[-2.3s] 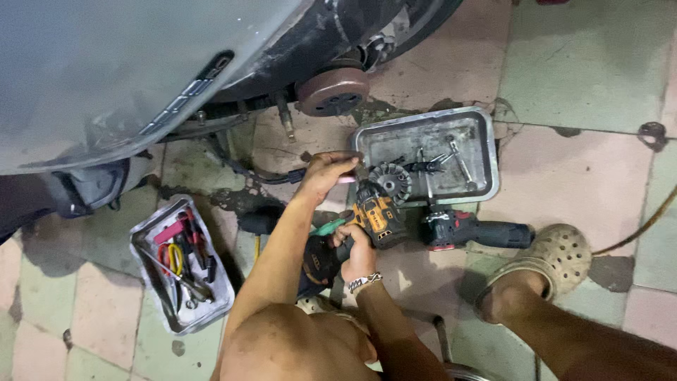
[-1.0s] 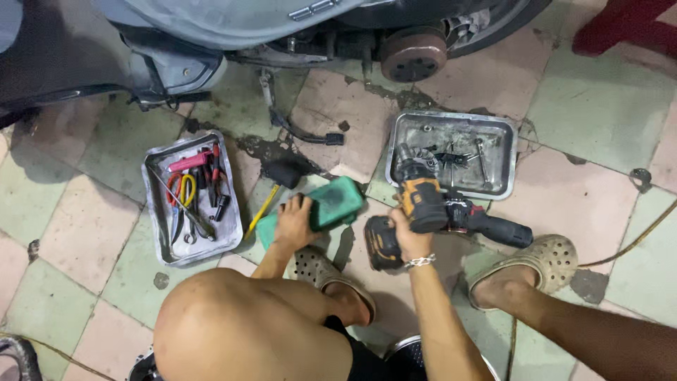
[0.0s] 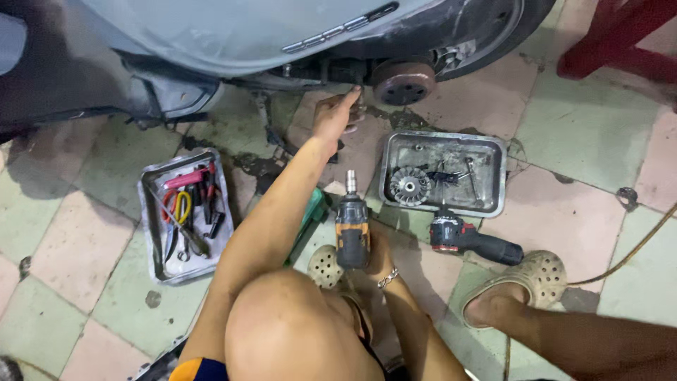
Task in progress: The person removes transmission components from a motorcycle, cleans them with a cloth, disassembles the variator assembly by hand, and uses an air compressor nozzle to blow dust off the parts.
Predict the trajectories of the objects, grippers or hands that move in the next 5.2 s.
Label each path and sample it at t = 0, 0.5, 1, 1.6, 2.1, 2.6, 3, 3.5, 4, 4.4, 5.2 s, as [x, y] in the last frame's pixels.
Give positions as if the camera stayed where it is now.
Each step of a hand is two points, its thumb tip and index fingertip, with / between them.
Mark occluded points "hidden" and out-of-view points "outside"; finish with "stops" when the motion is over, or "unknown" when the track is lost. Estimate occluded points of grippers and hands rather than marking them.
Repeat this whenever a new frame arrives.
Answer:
orange and black impact wrench: [352, 228] [354, 222] [356, 220] [356, 218] [355, 218] [354, 218] [356, 214] [354, 216] [353, 219] [355, 214] [349, 217]
green plastic tool case: [310, 217] [310, 217] [310, 217] [310, 217] [310, 217] [310, 217] [310, 217] [310, 217] [310, 217] [310, 217] [285, 225]
left hand: [357, 91]/[360, 102] [362, 97]/[361, 108] [359, 101]/[364, 109] [353, 99]/[362, 103] [350, 97]/[365, 100] [372, 100]/[359, 118] [363, 102]/[365, 112] [368, 149]/[376, 141] [360, 100]/[365, 100] [351, 102]/[355, 110] [319, 198]/[302, 185]
right hand: [365, 230]/[351, 224] [345, 240]/[347, 224] [346, 237]/[351, 221] [347, 232]/[349, 219] [345, 233]/[351, 220] [346, 235]/[352, 223] [344, 234]/[350, 215] [344, 236]/[350, 219] [341, 237]/[350, 220] [345, 233]/[351, 219] [351, 223]/[350, 221]

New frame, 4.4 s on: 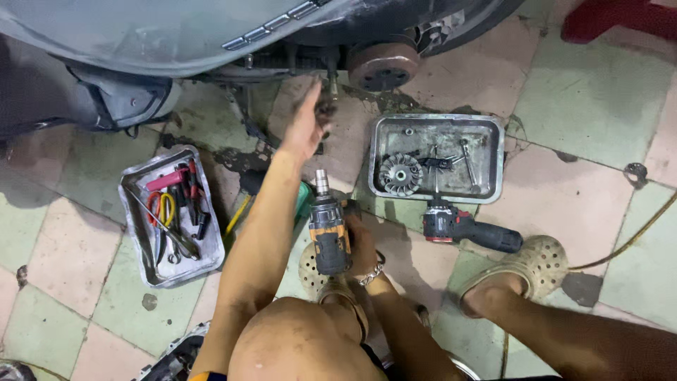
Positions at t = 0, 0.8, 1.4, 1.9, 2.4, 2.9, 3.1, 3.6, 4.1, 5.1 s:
orange and black impact wrench: [329, 231] [329, 231] [314, 222] [291, 216] [285, 218] [259, 220] [233, 221] stops
green plastic tool case: [299, 206] [265, 230] [262, 258] [258, 262] [258, 262] [232, 261] [222, 263] [246, 264] stops
rubber mallet with yellow handle: [249, 195] [249, 195] [249, 195] [248, 200] [183, 212] [187, 220] stops
round clutch pulley assembly: [383, 66] [383, 66] [383, 66] [383, 66] [383, 66] [383, 66] [383, 66] [383, 66] [388, 71] [383, 85]
left hand: [326, 96]/[332, 103] [302, 201]/[283, 188] [290, 256]/[248, 238] [245, 212]/[242, 208] [194, 230]/[180, 225] [265, 258]/[230, 238] [264, 262]/[240, 251] [339, 235]/[333, 219] [383, 89]/[350, 50] [384, 103]/[354, 62]
right hand: [328, 240]/[333, 225] [334, 228]/[335, 224] [318, 224]/[321, 220] [292, 230]/[299, 217] [289, 234]/[296, 230] [272, 233]/[274, 209] [257, 240]/[259, 204] [355, 189]/[358, 180] [431, 67]/[404, 60] [428, 87]/[403, 80]

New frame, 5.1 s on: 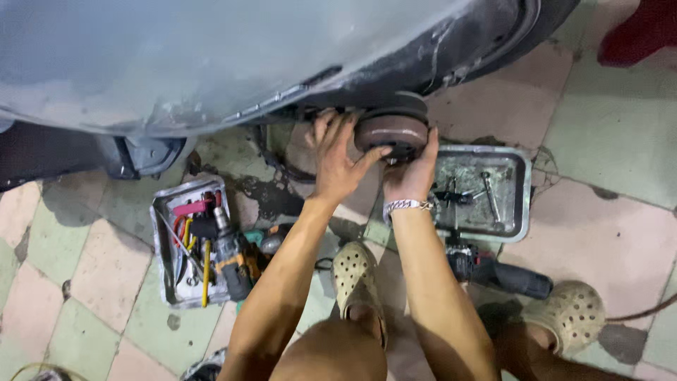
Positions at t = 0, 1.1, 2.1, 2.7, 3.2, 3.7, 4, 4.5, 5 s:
round clutch pulley assembly: [391, 129] [397, 145] [362, 250] [345, 230] [392, 206] [427, 194] stops
black toothed drive belt: hidden [324, 139] [328, 220] [334, 204] [374, 179] [408, 175] [403, 179] stops
metal parts tray with finned pulley and bolts: [465, 192] [465, 192] [465, 192] [455, 196] [496, 163] [523, 142] stops
black and red cordless driver: [495, 272] [495, 272] [495, 272] [495, 272] [504, 265] [523, 261] [503, 250] stops
left hand: [388, 154]/[357, 113] [265, 158]/[250, 139] [357, 269]/[329, 234] [329, 228]/[327, 221] [379, 205]/[378, 202] [407, 195]/[385, 216] [273, 142]/[240, 139] [242, 118]/[251, 101] [244, 119]/[245, 104]
right hand: [438, 132]/[413, 122] [438, 123]/[403, 118] [390, 238]/[361, 240] [389, 216]/[380, 248] [448, 201]/[425, 213] [460, 203]/[466, 199] [360, 195]/[384, 179] [273, 106]/[277, 92] [261, 118]/[269, 109]

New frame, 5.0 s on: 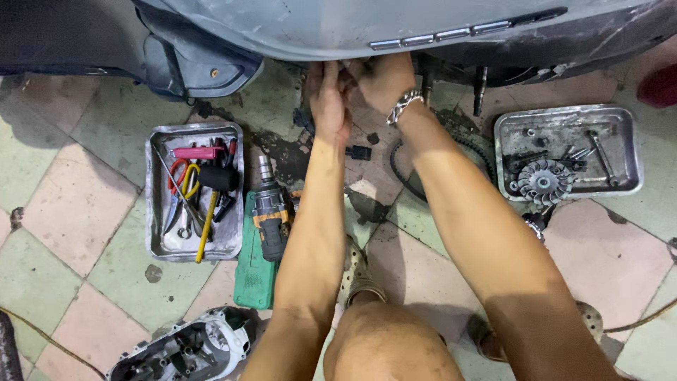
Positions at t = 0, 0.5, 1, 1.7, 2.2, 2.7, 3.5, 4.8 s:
round silver variator housing: hidden hidden hidden [383, 199] [406, 208] [421, 214] stops
metal variator ramp plate: hidden hidden hidden hidden [406, 207] [420, 213] [425, 214] [426, 212]
left hand: [330, 56]/[328, 39] [327, 65]/[335, 54] [332, 62]/[338, 52] [366, 188]/[370, 180] [402, 215]/[404, 191] [415, 221]/[415, 207] [414, 210]/[415, 200] [431, 229]/[430, 194]
right hand: [348, 60]/[356, 52] [348, 70]/[354, 50] [347, 63]/[352, 48] [395, 211]/[390, 184] [413, 216]/[410, 203] [428, 221]/[427, 200] [450, 210]/[430, 205] [440, 217]/[425, 213]

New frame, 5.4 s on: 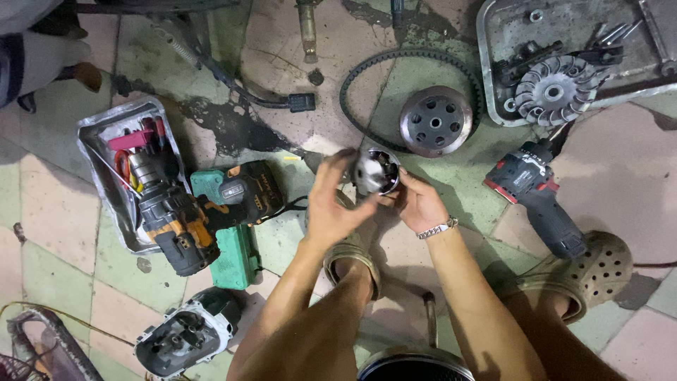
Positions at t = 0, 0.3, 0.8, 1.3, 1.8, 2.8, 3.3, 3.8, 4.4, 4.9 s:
round silver variator housing: [378, 174] [379, 171] [379, 171] [377, 173] [377, 176] [420, 188] [422, 189] [422, 191] [399, 189] [419, 192]
metal variator ramp plate: [374, 171] [330, 154] stops
shiny steel sleeve bushing: hidden hidden hidden [372, 180] [334, 164] [328, 159] [332, 160] [328, 160] [321, 128] [323, 127]
left hand: [375, 201]/[355, 160] [314, 150]/[322, 150] [325, 160]/[307, 147] [378, 188]/[369, 171] [334, 167]/[324, 160] [328, 165]/[320, 158] [330, 171]/[323, 165] [326, 168]/[318, 160] [319, 141]/[310, 129] [362, 182]/[353, 171]
right hand: [403, 170]/[384, 167] [406, 167]/[383, 165] [406, 168]/[384, 163] [405, 170]/[384, 169] [404, 171]/[383, 164] [449, 191]/[420, 182] [404, 208]/[422, 188] [410, 214]/[427, 194] [433, 179]/[396, 178] [448, 182]/[414, 179]

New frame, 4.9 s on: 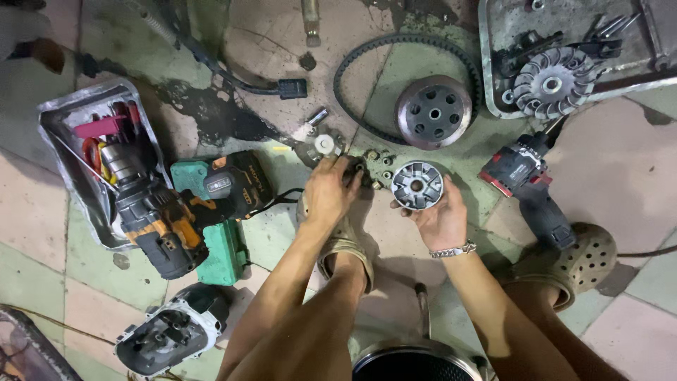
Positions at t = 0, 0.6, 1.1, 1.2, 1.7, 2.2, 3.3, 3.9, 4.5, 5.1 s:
round silver variator housing: [417, 185] [412, 186] [399, 185] [397, 186] [408, 187] [382, 185] [403, 184] [394, 185] [383, 189] [377, 194]
left hand: [358, 175]/[349, 162] [361, 177]/[346, 159] [351, 180]/[338, 161] [350, 179]/[336, 158] [351, 187]/[341, 172] [346, 186]/[338, 167] [353, 200]/[356, 174] [366, 190]/[359, 177] [362, 188]/[358, 168] [369, 189]/[366, 172]
right hand: [447, 176]/[412, 172] [440, 177]/[408, 173] [425, 178]/[403, 174] [424, 180]/[402, 177] [435, 185]/[415, 178] [369, 210]/[384, 188] [415, 194]/[412, 185] [426, 178]/[399, 174] [416, 176]/[383, 175] [406, 181]/[378, 183]

